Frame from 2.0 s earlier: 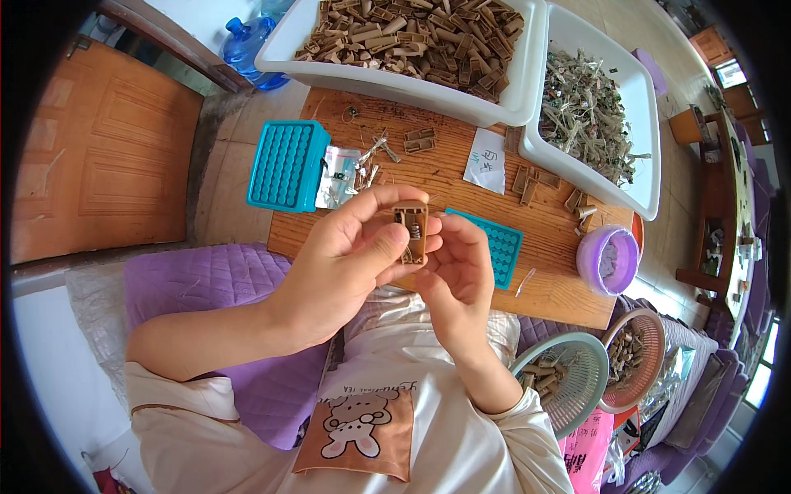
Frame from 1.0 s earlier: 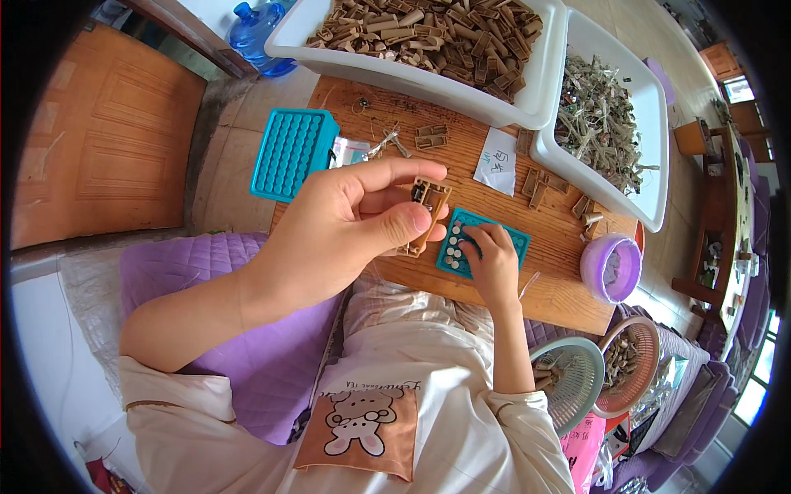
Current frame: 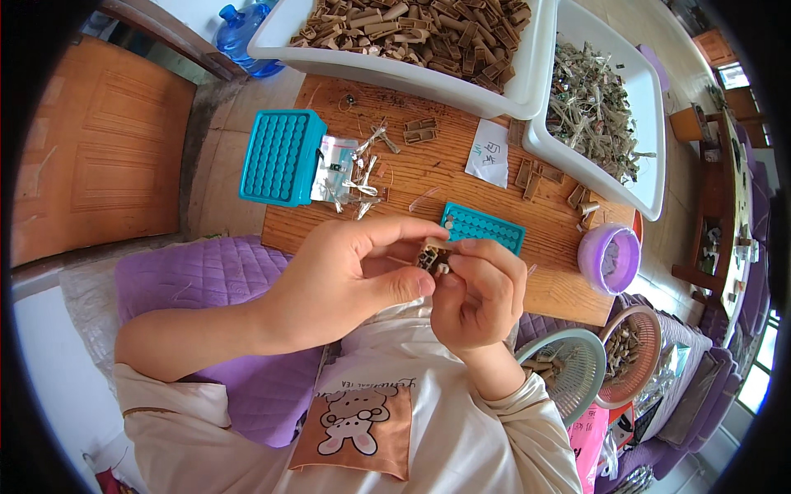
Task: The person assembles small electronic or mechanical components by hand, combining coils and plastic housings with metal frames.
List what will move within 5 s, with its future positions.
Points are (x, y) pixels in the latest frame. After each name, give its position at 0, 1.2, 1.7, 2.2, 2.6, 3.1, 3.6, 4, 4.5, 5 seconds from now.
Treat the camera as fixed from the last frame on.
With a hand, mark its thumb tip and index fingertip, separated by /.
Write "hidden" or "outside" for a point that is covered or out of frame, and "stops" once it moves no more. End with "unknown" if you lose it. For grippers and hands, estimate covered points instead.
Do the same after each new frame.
brown plastic housing half with light module: (431, 258) (422, 282) (418, 305) (412, 281) (415, 273) (409, 279) (415, 306) (414, 263) (416, 244) (420, 221)
brown plastic housing cover half: (533, 184) (533, 184) (533, 184) (533, 184) (533, 184) (533, 184) (533, 184) (536, 188) (541, 208) (494, 219)
silver button battery: hidden (448, 218) (448, 218) (453, 227) (452, 259) hidden hidden hidden hidden hidden
left hand: (434, 285)/(442, 239) (414, 303)/(429, 266) (404, 321)/(421, 295) (404, 296)/(418, 274) (404, 291)/(416, 261) (405, 300)/(419, 265) (407, 321)/(420, 307) (417, 279)/(429, 266) (420, 263)/(432, 236) (414, 218)/(430, 190)
right hand: (443, 262)/(457, 255) (436, 278)/(454, 279) (440, 303)/(429, 248) (458, 229)/(461, 222) (448, 257)/(460, 246) (422, 294)/(433, 278) (456, 278)/(461, 248) (527, 199)/(547, 197) (554, 214)/(550, 202) (508, 242)/(510, 217)

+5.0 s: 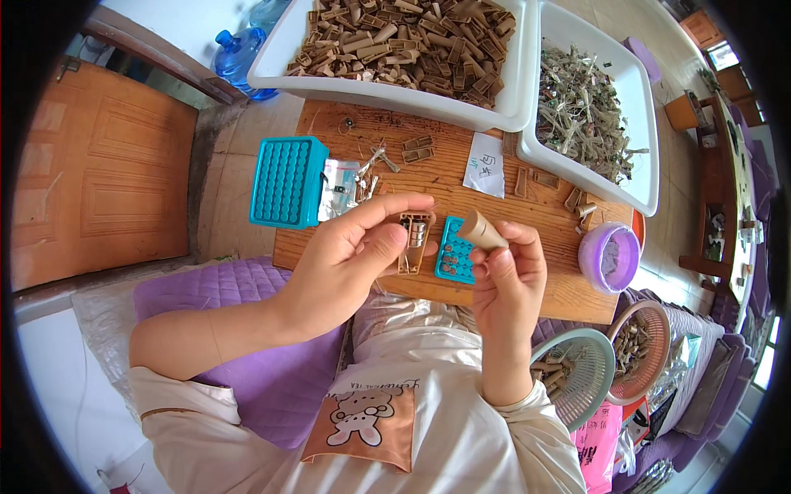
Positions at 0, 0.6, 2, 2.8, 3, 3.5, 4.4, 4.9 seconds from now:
brown plastic housing half with light module: (414, 240) (416, 243) (384, 266) (410, 264) (410, 257) (395, 254) stops
brown plastic housing cover half: (483, 232) (441, 250) (406, 274) (431, 271) (430, 263) (411, 260) stops
left hand: (407, 238)/(422, 210) (414, 272)/(425, 209) (408, 309)/(407, 248) (422, 270)/(424, 276) (414, 257)/(426, 267) (396, 239)/(419, 235) (397, 244)/(418, 242) (398, 247)/(417, 244)
right hand: (499, 252)/(499, 228) (427, 272)/(438, 238) (484, 284)/(493, 248) (616, 254)/(619, 238) (626, 252)/(625, 242) (623, 255)/(621, 244) (607, 249)/(606, 238) (622, 252)/(619, 246)

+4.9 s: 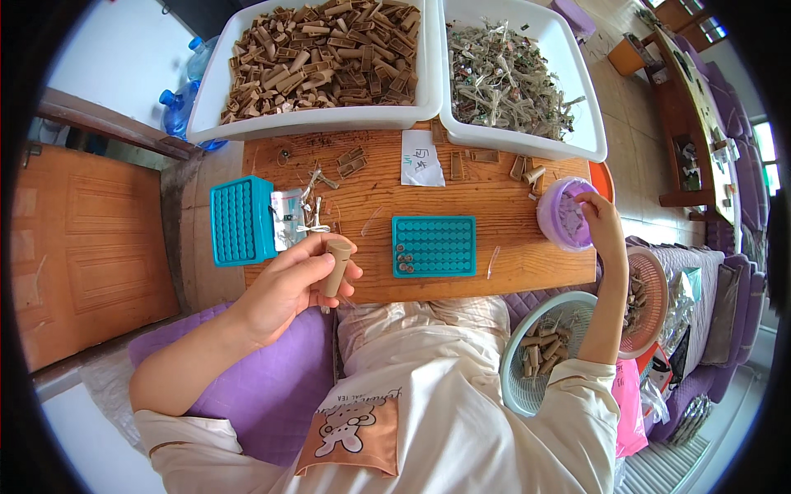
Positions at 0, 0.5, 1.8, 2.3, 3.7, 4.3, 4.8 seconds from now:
brown plastic housing half with light module: (331, 267) (333, 257) (348, 283) (346, 283) hidden hidden hidden
brown plastic housing cover half: (340, 268) (342, 255) (357, 281) (355, 281) hidden hidden hidden
left hand: (330, 255)/(352, 249) (316, 240)/(344, 234) (338, 266)/(364, 244) (337, 269)/(360, 248) (332, 215)/(340, 202) (385, 69)/(394, 63) (363, 71)/(380, 57)
right hand: (585, 207)/(580, 202) (593, 206)/(584, 204) (378, 253)/(379, 249) (366, 263)/(371, 260) (577, 318)/(577, 299) (685, 467)/(663, 477) outside/(685, 488)

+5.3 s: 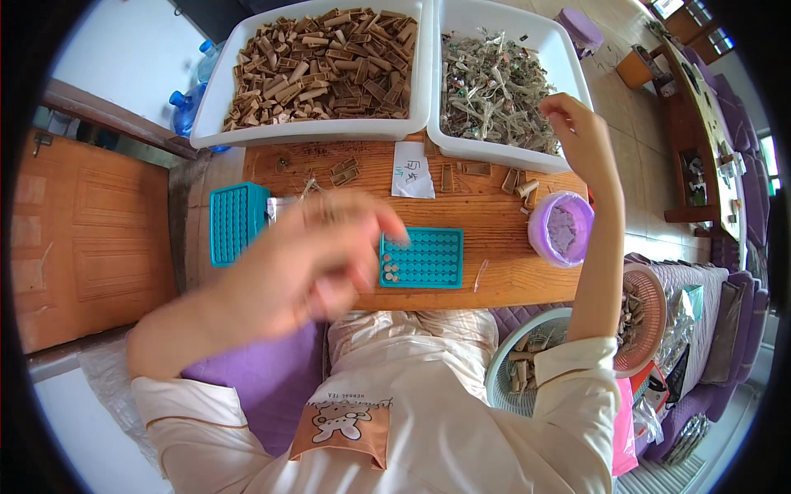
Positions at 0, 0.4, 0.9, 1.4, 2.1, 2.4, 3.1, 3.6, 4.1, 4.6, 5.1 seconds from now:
brown plastic housing half: hidden hidden hidden hidden (328, 307) (331, 298) (337, 280) (340, 303) (302, 268) (308, 236) (343, 226)
LED module with spring and wire bundle: hidden hidden (598, 79) (543, 195) (385, 300) (386, 305) (373, 291) (366, 305) (309, 273) (308, 233) (338, 230)
right hand: (559, 119)/(551, 112) (529, 126)/(535, 113) (587, 66)/(583, 54) (574, 175)/(559, 152) (393, 305)/(384, 293) (386, 307)/(393, 285) (368, 303)/(388, 292) (367, 318)/(380, 316) (346, 290)/(356, 241) (329, 272)/(331, 225) (341, 243)/(348, 199)

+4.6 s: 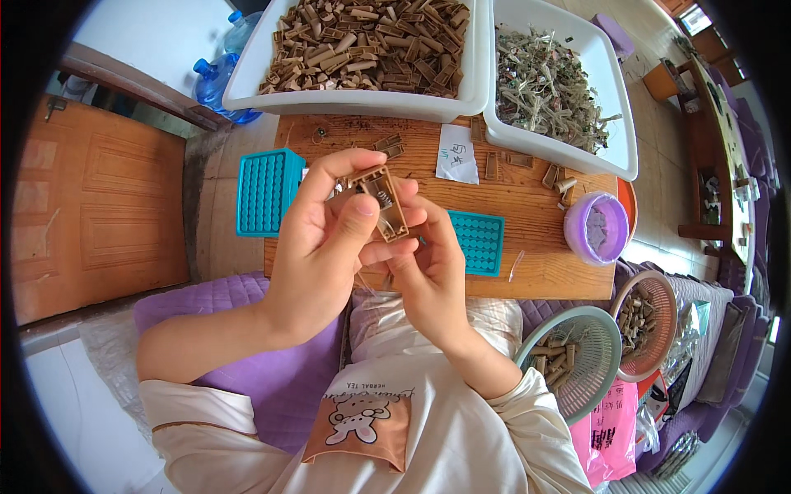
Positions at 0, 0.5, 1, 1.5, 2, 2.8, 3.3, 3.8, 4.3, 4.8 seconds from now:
brown plastic housing half: (381, 204) (413, 199) (415, 225) (416, 223) (418, 230) (418, 226) (426, 237) (415, 229) (433, 240) (443, 260)
LED module with spring and wire bundle: (381, 200) (407, 202) (415, 208) (414, 210) (418, 219) (418, 219) (425, 238) (413, 227) (431, 241) (441, 262)
silver button battery: hidden hidden hidden hidden hidden hidden hidden hidden (468, 247) (457, 263)
left hand: (367, 196)/(377, 153) (411, 210)/(417, 176) (415, 213)/(423, 186) (418, 222)/(429, 197) (424, 232)/(433, 207) (418, 232)/(434, 213) (427, 249)/(439, 224) (409, 239)/(429, 230) (433, 258)/(442, 230) (441, 280)/(447, 247)
right hand: (392, 244)/(400, 196) (406, 216)/(418, 173) (440, 239)/(440, 224) (441, 248)/(438, 240) (453, 233)/(458, 226) (441, 254)/(442, 245) (434, 247)/(443, 235) (436, 253)/(437, 235) (456, 246)/(467, 240) (445, 265)/(468, 264)

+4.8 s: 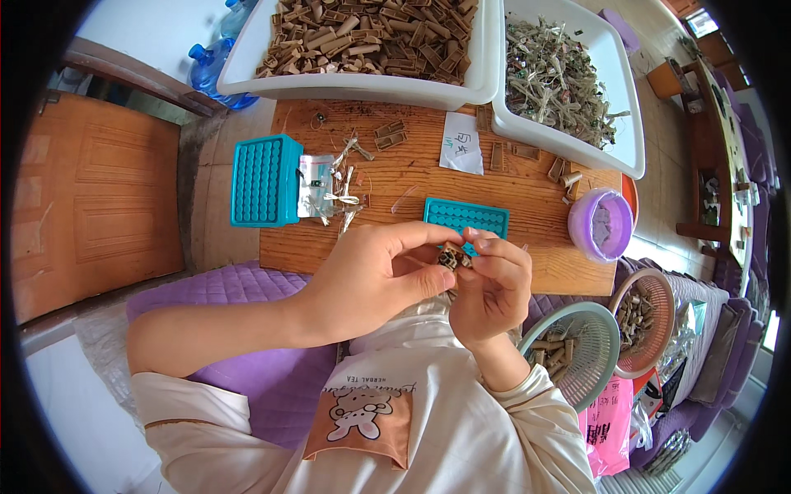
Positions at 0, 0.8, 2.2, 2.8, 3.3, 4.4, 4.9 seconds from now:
brown plastic housing half: (451, 257) (445, 260) (431, 207) (450, 210) (460, 228) (411, 216) (400, 209)
brown plastic housing cover half: (497, 156) (497, 156) (510, 190) (468, 217) (476, 229) (421, 216) (408, 209)
LED module with spring and wire bundle: (449, 259) (444, 263) (432, 196) (459, 224) hidden hidden hidden
silver button battery: (466, 261) (451, 269) hidden hidden hidden hidden hidden
left hand: (450, 279)/(455, 242) (439, 280)/(445, 242) (428, 196)/(446, 170) (452, 243)/(458, 180) (462, 264)/(469, 197) (410, 194)/(433, 189) (396, 186)/(415, 177)
right hand: (453, 262)/(477, 262) (438, 276)/(461, 268) (495, 210)/(504, 171) (441, 245)/(460, 213) (442, 253)/(469, 225) (593, 295)/(533, 246) (652, 284)/(608, 233)

